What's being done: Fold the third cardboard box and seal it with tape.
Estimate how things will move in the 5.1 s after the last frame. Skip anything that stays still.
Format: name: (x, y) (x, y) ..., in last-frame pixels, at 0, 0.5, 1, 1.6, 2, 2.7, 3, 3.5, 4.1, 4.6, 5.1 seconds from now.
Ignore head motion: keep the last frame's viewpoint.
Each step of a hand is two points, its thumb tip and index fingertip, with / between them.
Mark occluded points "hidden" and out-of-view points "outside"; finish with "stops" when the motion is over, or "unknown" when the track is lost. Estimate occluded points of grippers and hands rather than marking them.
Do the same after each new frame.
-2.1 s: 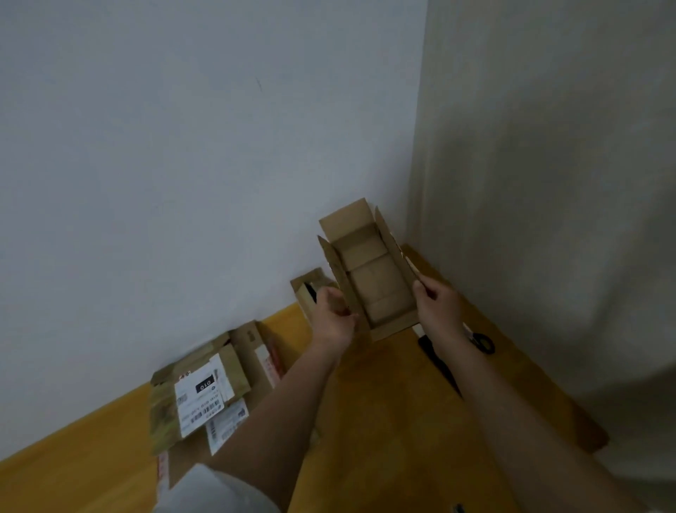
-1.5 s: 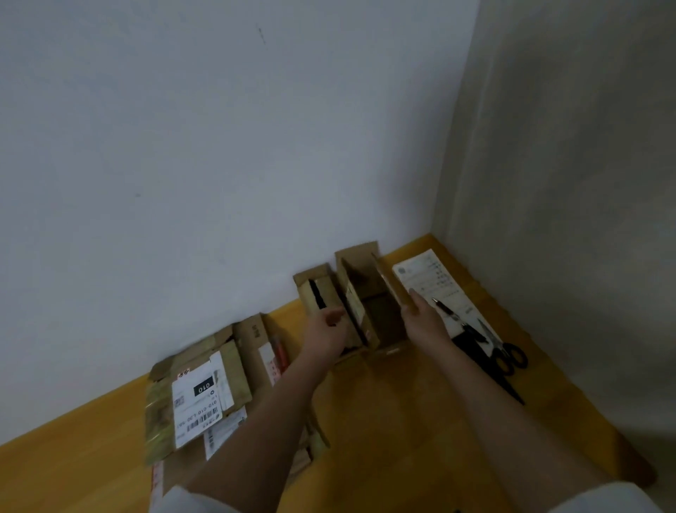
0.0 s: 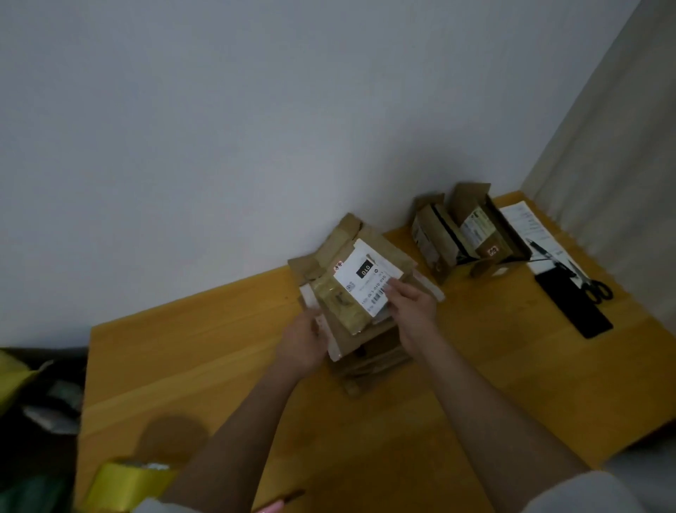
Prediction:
small cardboard box with black-and-white label: (354, 275) (378, 375) (377, 454) (370, 481) (372, 478) (371, 475) (373, 467) (376, 474) (370, 466) (363, 495) (366, 479)
left hand: (322, 325)/(322, 304) (324, 371)/(299, 332) (327, 470)/(300, 426) outside/(337, 470) (340, 509)/(335, 507) (336, 493)/(333, 453) (335, 491)/(337, 448) (340, 496)/(338, 459) (332, 489)/(330, 445) (333, 502)/(325, 471) (322, 453)/(317, 477)
right hand: (386, 293)/(386, 283) (457, 370)/(465, 354) (439, 467)/(433, 433) outside/(413, 484) (416, 503)/(417, 487) (415, 496)/(416, 452) (418, 496)/(415, 453) (425, 495)/(419, 450) (422, 491)/(410, 440) (402, 504)/(397, 457) (410, 454)/(409, 455)

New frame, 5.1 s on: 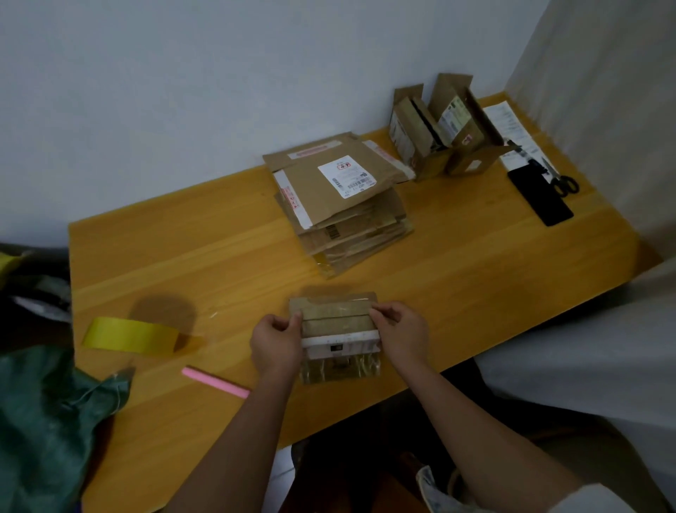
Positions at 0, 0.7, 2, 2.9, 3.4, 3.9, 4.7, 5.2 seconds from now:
small cardboard box with black-and-white label: (336, 334) (337, 327) (345, 319) stops
roll of yellow packing tape: (131, 336) (131, 336) (123, 335) (155, 331) (143, 331) (149, 329) (145, 275) (254, 254)
left hand: (295, 309)/(291, 327) (300, 317)/(295, 323) (137, 327)/(149, 313) (179, 349)/(168, 348) (159, 347)/(155, 338) (154, 347)/(157, 341) (149, 289)/(152, 291) (282, 273)/(284, 268)
right hand: (374, 307)/(372, 308) (373, 301)/(383, 312) (282, 312)/(279, 292) (201, 337)/(199, 317) (194, 350)/(200, 326) (199, 344)/(199, 322) (225, 300)/(231, 294) (367, 276)/(368, 288)

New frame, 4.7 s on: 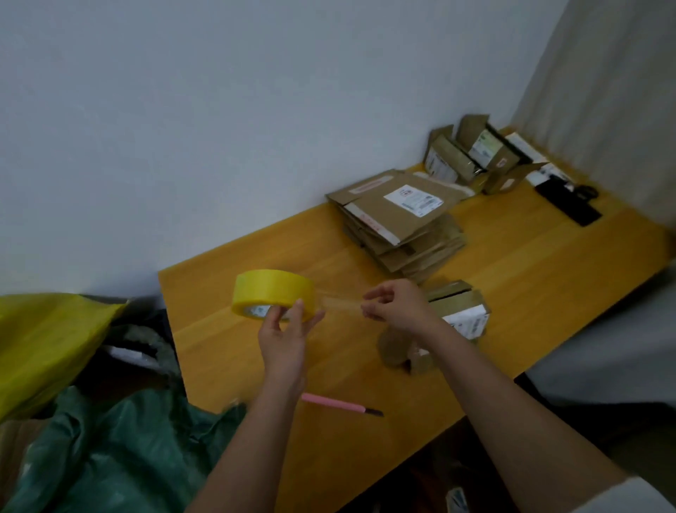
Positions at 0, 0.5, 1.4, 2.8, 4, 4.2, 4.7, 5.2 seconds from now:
small cardboard box with black-and-white label: (449, 320) (449, 320) (452, 330) (444, 338) (448, 342) (446, 344) (443, 345) (450, 324)
roll of yellow packing tape: (274, 295) (382, 262) (405, 284) (412, 296) (435, 312) (435, 310) (428, 312) (436, 297)
left hand: (299, 299)/(302, 300) (410, 274)/(412, 269) (434, 316)/(421, 309) (400, 317)/(396, 277) (424, 324)/(405, 302) (424, 326)/(405, 302) (419, 330)/(400, 307) (430, 316)/(411, 296)
right hand: (360, 304)/(361, 300) (482, 269)/(491, 277) (468, 283)/(473, 298) (476, 292)/(485, 306) (488, 292)/(486, 307) (487, 293)/(484, 307) (474, 303)/(477, 314) (480, 291)/(469, 283)

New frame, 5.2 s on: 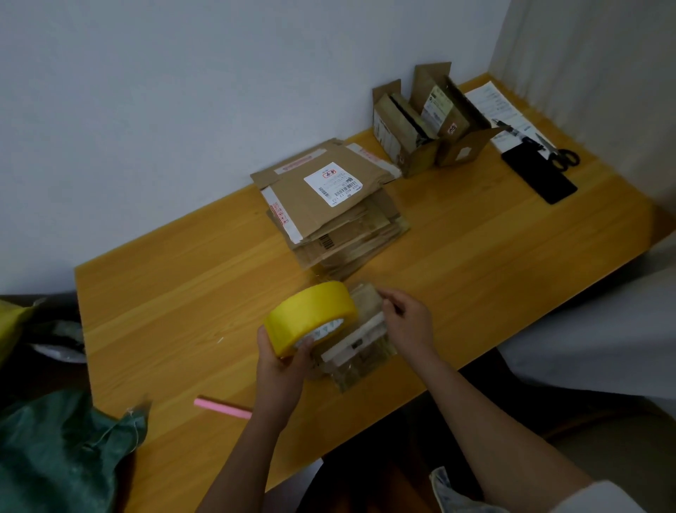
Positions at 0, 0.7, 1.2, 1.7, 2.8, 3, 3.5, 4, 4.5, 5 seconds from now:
small cardboard box with black-and-white label: (355, 333) (351, 336) (350, 336) (346, 334) (340, 333) (341, 333) (343, 334) (323, 335) (317, 334) (312, 329)
roll of yellow packing tape: (311, 317) (304, 327) (288, 342) (267, 363) (281, 369) (276, 366) (268, 368) (235, 360) (223, 366) (221, 363)
left hand: (307, 336)/(285, 314) (300, 350)/(280, 338) (281, 366)/(263, 358) (262, 389)/(238, 381) (292, 370)/(277, 344) (290, 371)/(277, 347) (286, 368)/(269, 350) (262, 347)/(251, 336) (252, 343)/(250, 341) (250, 340)/(247, 344)
right hand: (385, 298)/(378, 288) (384, 316)/(375, 282) (380, 338)/(372, 288) (373, 352)/(358, 293) (322, 363)/(319, 319) (331, 349)/(321, 317) (321, 352)/(323, 313) (296, 359)/(320, 309) (292, 345)/(316, 304) (282, 328)/(313, 303)

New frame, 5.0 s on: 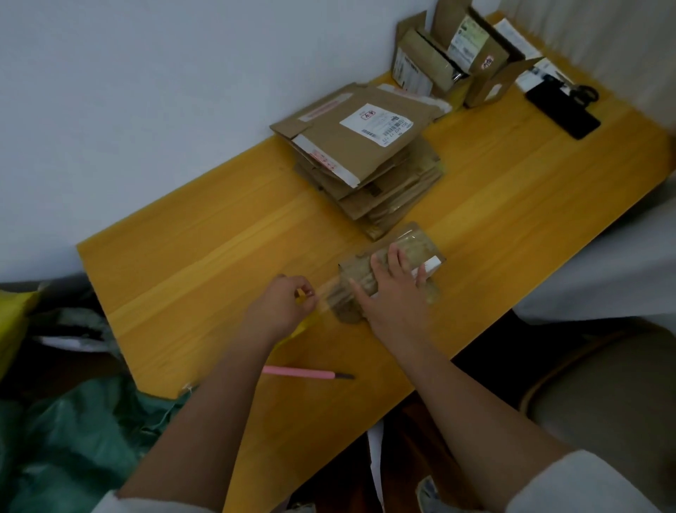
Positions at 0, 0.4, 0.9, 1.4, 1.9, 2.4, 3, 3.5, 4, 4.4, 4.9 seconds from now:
roll of yellow packing tape: (290, 320) (291, 319) (285, 322) (280, 328) (283, 325) (282, 323) (283, 323) (263, 340) (231, 365) (228, 366) (230, 334)
pink craft knife: (304, 372) (304, 372) (304, 372) (346, 368) (378, 320) (367, 316) (373, 306) (356, 325) (311, 375) (293, 370) (293, 370)
left hand: (317, 294)/(314, 298) (318, 289)/(314, 294) (313, 293)/(310, 300) (307, 296)/(306, 301) (310, 296)/(307, 297) (303, 293)/(303, 293) (306, 291)/(305, 295) (270, 303)/(271, 311) (254, 346)/(234, 336) (252, 360)/(235, 337) (229, 361)/(198, 319)
right hand: (353, 276)/(376, 250) (347, 279)/(377, 248) (317, 373)/(319, 362) (365, 391)/(372, 385) (343, 306)/(344, 297) (336, 313)/(339, 312) (336, 295)/(338, 298) (329, 322)/(325, 318) (321, 351)/(307, 339) (243, 339)/(251, 326) (269, 298)/(273, 313)

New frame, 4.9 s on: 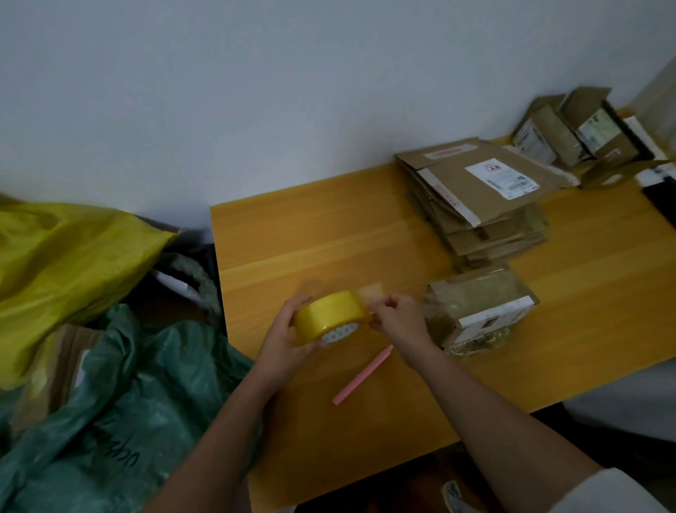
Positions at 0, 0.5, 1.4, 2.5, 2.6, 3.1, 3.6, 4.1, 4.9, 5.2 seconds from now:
small cardboard box with black-and-white label: (480, 308) (480, 308) (480, 308) (506, 343) (506, 344) (504, 346) (502, 344) (502, 343) (484, 343) (485, 345)
roll of yellow packing tape: (331, 318) (317, 262) (341, 251) stops
left hand: (329, 340)/(314, 296) (314, 262)/(330, 227) (362, 253)/(352, 223) (489, 346)/(503, 334) (505, 350)/(520, 339) (498, 362)/(506, 347) (511, 384)/(507, 346) (506, 382)/(511, 351) (489, 342)/(458, 341) (478, 345)/(466, 349)
right hand: (372, 299)/(372, 312) (366, 257)/(369, 271) (392, 250)/(401, 244) (521, 361)/(510, 336) (525, 360)/(513, 336) (521, 377)/(518, 342) (512, 393)/(512, 345) (509, 390)/(511, 345) (499, 346)/(541, 318) (528, 330)/(540, 322)

